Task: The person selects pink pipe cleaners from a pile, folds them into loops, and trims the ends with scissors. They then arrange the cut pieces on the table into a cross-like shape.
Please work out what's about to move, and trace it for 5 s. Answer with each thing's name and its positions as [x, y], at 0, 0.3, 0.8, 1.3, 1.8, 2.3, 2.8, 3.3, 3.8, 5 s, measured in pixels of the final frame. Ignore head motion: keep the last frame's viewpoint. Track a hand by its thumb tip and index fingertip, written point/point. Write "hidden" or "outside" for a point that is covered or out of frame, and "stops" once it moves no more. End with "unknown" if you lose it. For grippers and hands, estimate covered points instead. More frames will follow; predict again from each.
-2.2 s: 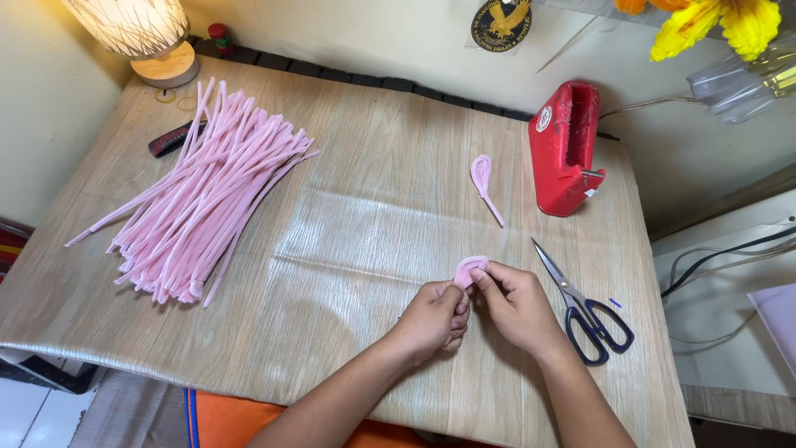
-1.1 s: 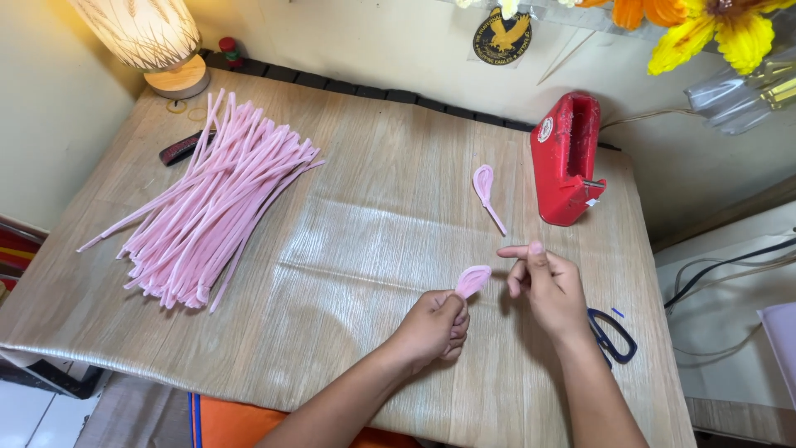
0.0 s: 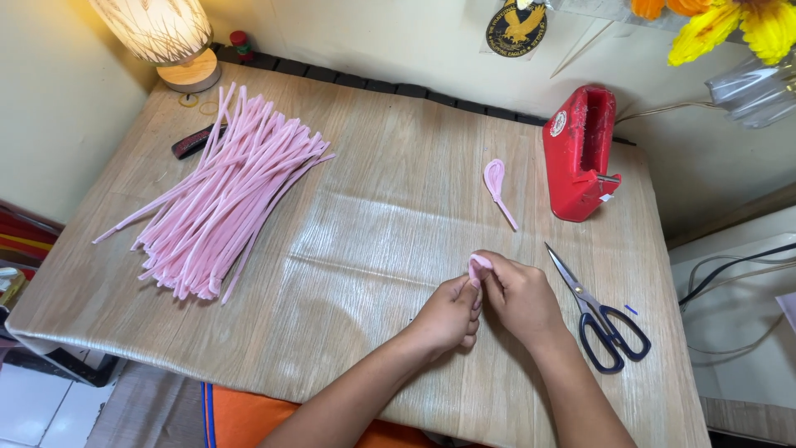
pink pipe cleaner petal: [478, 266] [481, 266] [483, 266] [523, 197] [514, 177] stops
pink pipe cleaner: hidden hidden hidden hidden hidden hidden hidden hidden [320, 202] [482, 282]
left hand: [474, 278]/[479, 302] [474, 279]/[479, 299] [476, 278]/[478, 297] [490, 293]/[499, 298] [473, 286]/[477, 293] [279, 211]/[272, 198] [251, 212]/[255, 196] [250, 218]/[254, 195] [322, 200]/[317, 198] [483, 294]/[498, 307]
right hand: [481, 267]/[469, 259] [498, 251]/[481, 236] [506, 251]/[493, 250] [527, 196]/[526, 191] [531, 253]/[532, 243] [503, 291]/[506, 286] [496, 296]/[498, 289] [494, 297]/[496, 290] [492, 297]/[497, 290] [485, 278]/[463, 255]

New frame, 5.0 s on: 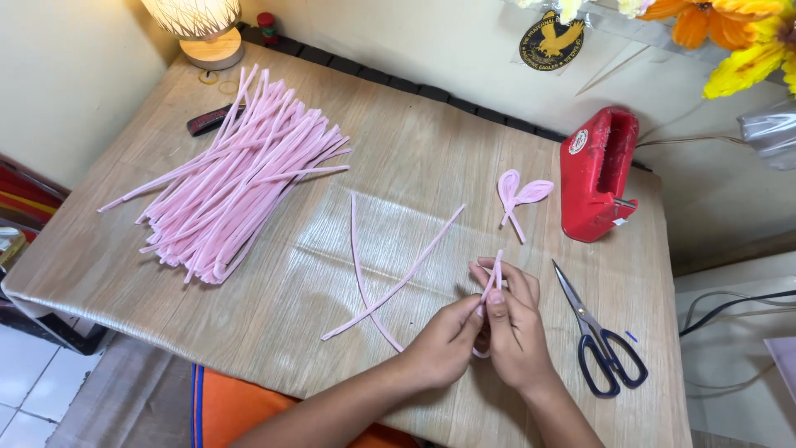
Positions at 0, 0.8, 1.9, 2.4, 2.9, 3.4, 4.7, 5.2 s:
pink pipe cleaner: [489, 296] [487, 299] [446, 287] [473, 300] [448, 280] [438, 272] [455, 282] [446, 268]
left hand: [489, 308]/[502, 323] [493, 299]/[506, 293] [433, 239]/[446, 242] [464, 260]/[470, 276] [431, 225]/[445, 230] [421, 219]/[435, 226] [449, 249]/[458, 256] [418, 221]/[429, 224]
right hand: [494, 293]/[473, 266] [479, 312]/[476, 337] [462, 316]/[454, 353] [479, 297]/[479, 326] [468, 308]/[475, 345] [459, 308]/[451, 327] [458, 300]/[463, 310] [474, 297]/[484, 326]

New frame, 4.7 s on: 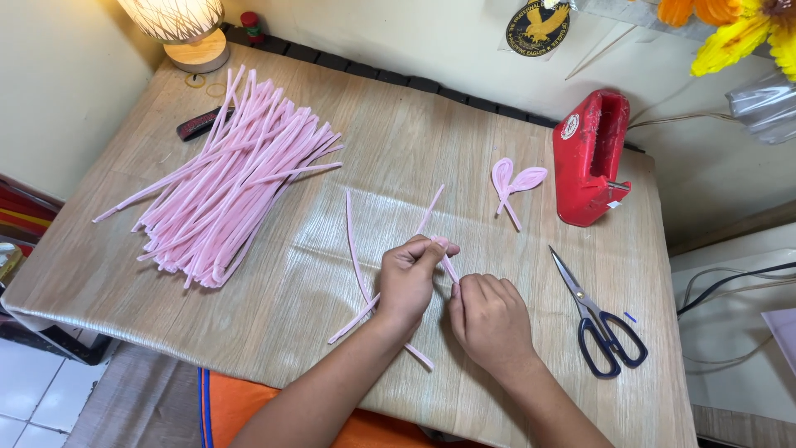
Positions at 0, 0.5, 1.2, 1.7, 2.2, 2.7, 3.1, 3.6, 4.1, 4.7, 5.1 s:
pink pipe cleaner: [453, 273] [438, 262] [456, 276] [448, 285] stops
pink pipe cleaner: [427, 215] [427, 215] [427, 215] [412, 234] [426, 289] [499, 297] [511, 280] [504, 274] [476, 269] [475, 270] [456, 279]
left hand: [445, 240]/[455, 247] [413, 214]/[425, 216] [429, 226]/[440, 232] [399, 243]/[392, 198] [424, 236]/[431, 232] [490, 273]/[495, 289] [500, 294]/[503, 310] [488, 272]/[486, 241] [473, 254]/[480, 244] [479, 257]/[486, 256] [448, 238]/[455, 237]
right hand: [457, 290]/[463, 300] [472, 286]/[484, 314] [494, 302]/[510, 337] [514, 279]/[525, 279] [421, 346]/[412, 347] [519, 258]/[512, 242] [511, 257]/[491, 250] [497, 266]/[480, 269] [480, 275]/[463, 286] [476, 276]/[461, 291] [468, 285]/[462, 311]

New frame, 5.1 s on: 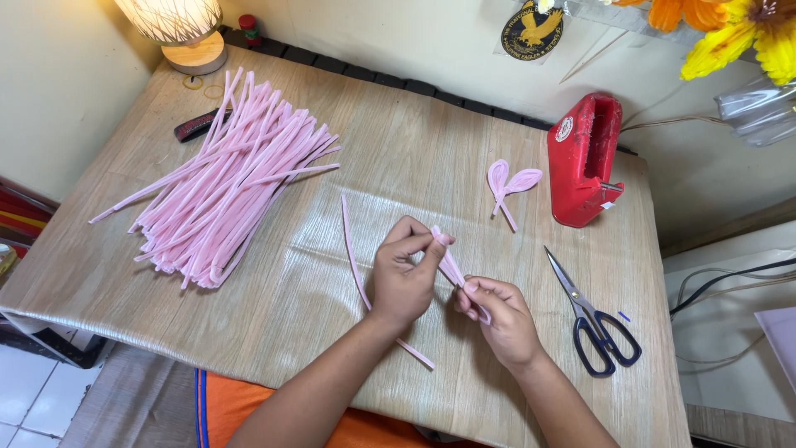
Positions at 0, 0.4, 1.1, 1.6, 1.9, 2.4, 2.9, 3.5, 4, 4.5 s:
pink pipe cleaner: [455, 275] [443, 259] [446, 259] [474, 265] [455, 261] [449, 274] [446, 269] [468, 300] [478, 308] [484, 299]
left hand: [447, 237]/[454, 236] [425, 220]/[434, 217] [423, 219]/[432, 216] [420, 245]/[421, 250] [454, 251]/[472, 251] [446, 238]/[452, 244] [432, 231]/[441, 225] [475, 283]/[478, 299] [477, 298]/[491, 302] [494, 309]/[502, 313]
right hand: [466, 284]/[461, 309] [470, 287]/[481, 314] [485, 285]/[484, 331] [503, 279]/[517, 326] [473, 301]/[479, 343] [459, 316]/[484, 357] [466, 315]/[457, 300] [481, 314]/[471, 297] [483, 287]/[482, 289] [490, 285]/[498, 291]

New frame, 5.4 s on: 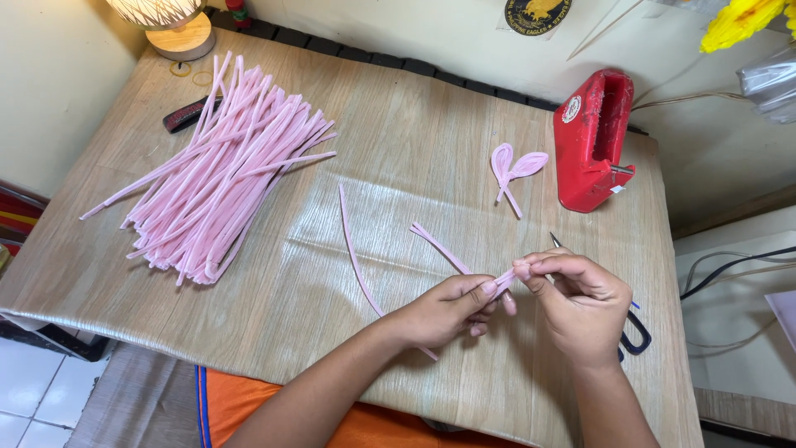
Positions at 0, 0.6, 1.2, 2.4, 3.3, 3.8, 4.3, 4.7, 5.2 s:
pink pipe cleaner: [501, 283] [511, 283] [514, 277] [513, 276] [514, 280] [519, 285] [527, 288] [521, 290] [521, 290]
pink pipe cleaner: [361, 281] [361, 281] [361, 281] [361, 281] [361, 281] [361, 281] [361, 281] [359, 294] [415, 281]
left hand: [491, 284]/[497, 311] [500, 295]/[497, 315] [494, 284]/[486, 310] [494, 289]/[487, 317] [502, 301]/[505, 326] [510, 308]/[500, 335] [422, 237]/[425, 223] [344, 233]/[328, 205] [398, 221]/[400, 216]
right hand: [519, 273]/[532, 273] [514, 275]/[529, 276] [518, 273]/[534, 275] [522, 269]/[535, 270] [520, 273]/[534, 268] [525, 274]/[537, 269] [532, 272]/[534, 263] [481, 284]/[478, 272] [444, 339]/[427, 320]

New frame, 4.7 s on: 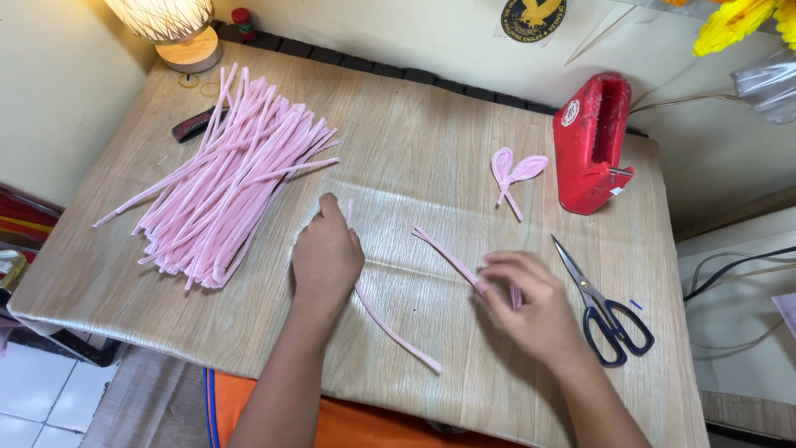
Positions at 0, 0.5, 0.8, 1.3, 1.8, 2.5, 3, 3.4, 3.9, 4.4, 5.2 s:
pink pipe cleaner: [362, 296] [416, 282] [458, 279] [456, 282] [469, 313] [469, 315] [487, 275] [511, 267] [513, 273] [489, 303] [446, 256]
left hand: [347, 237]/[332, 210] [399, 225]/[401, 220] [453, 262]/[455, 262] [467, 278]/[470, 277] [480, 300]/[487, 296] [482, 291]/[494, 282] [476, 299]/[468, 293] [476, 295]/[462, 298] [489, 311]/[467, 315] [499, 318]/[494, 329] [455, 266]/[456, 274]
right hand: [481, 286]/[479, 274] [444, 340]/[428, 321] [474, 291]/[466, 293] [455, 296]/[452, 314] [479, 275]/[461, 267] [478, 276]/[461, 274] [497, 264]/[483, 263] [546, 240]/[538, 235] [544, 233]/[533, 233] [491, 254]/[480, 259] [519, 293]/[514, 293]

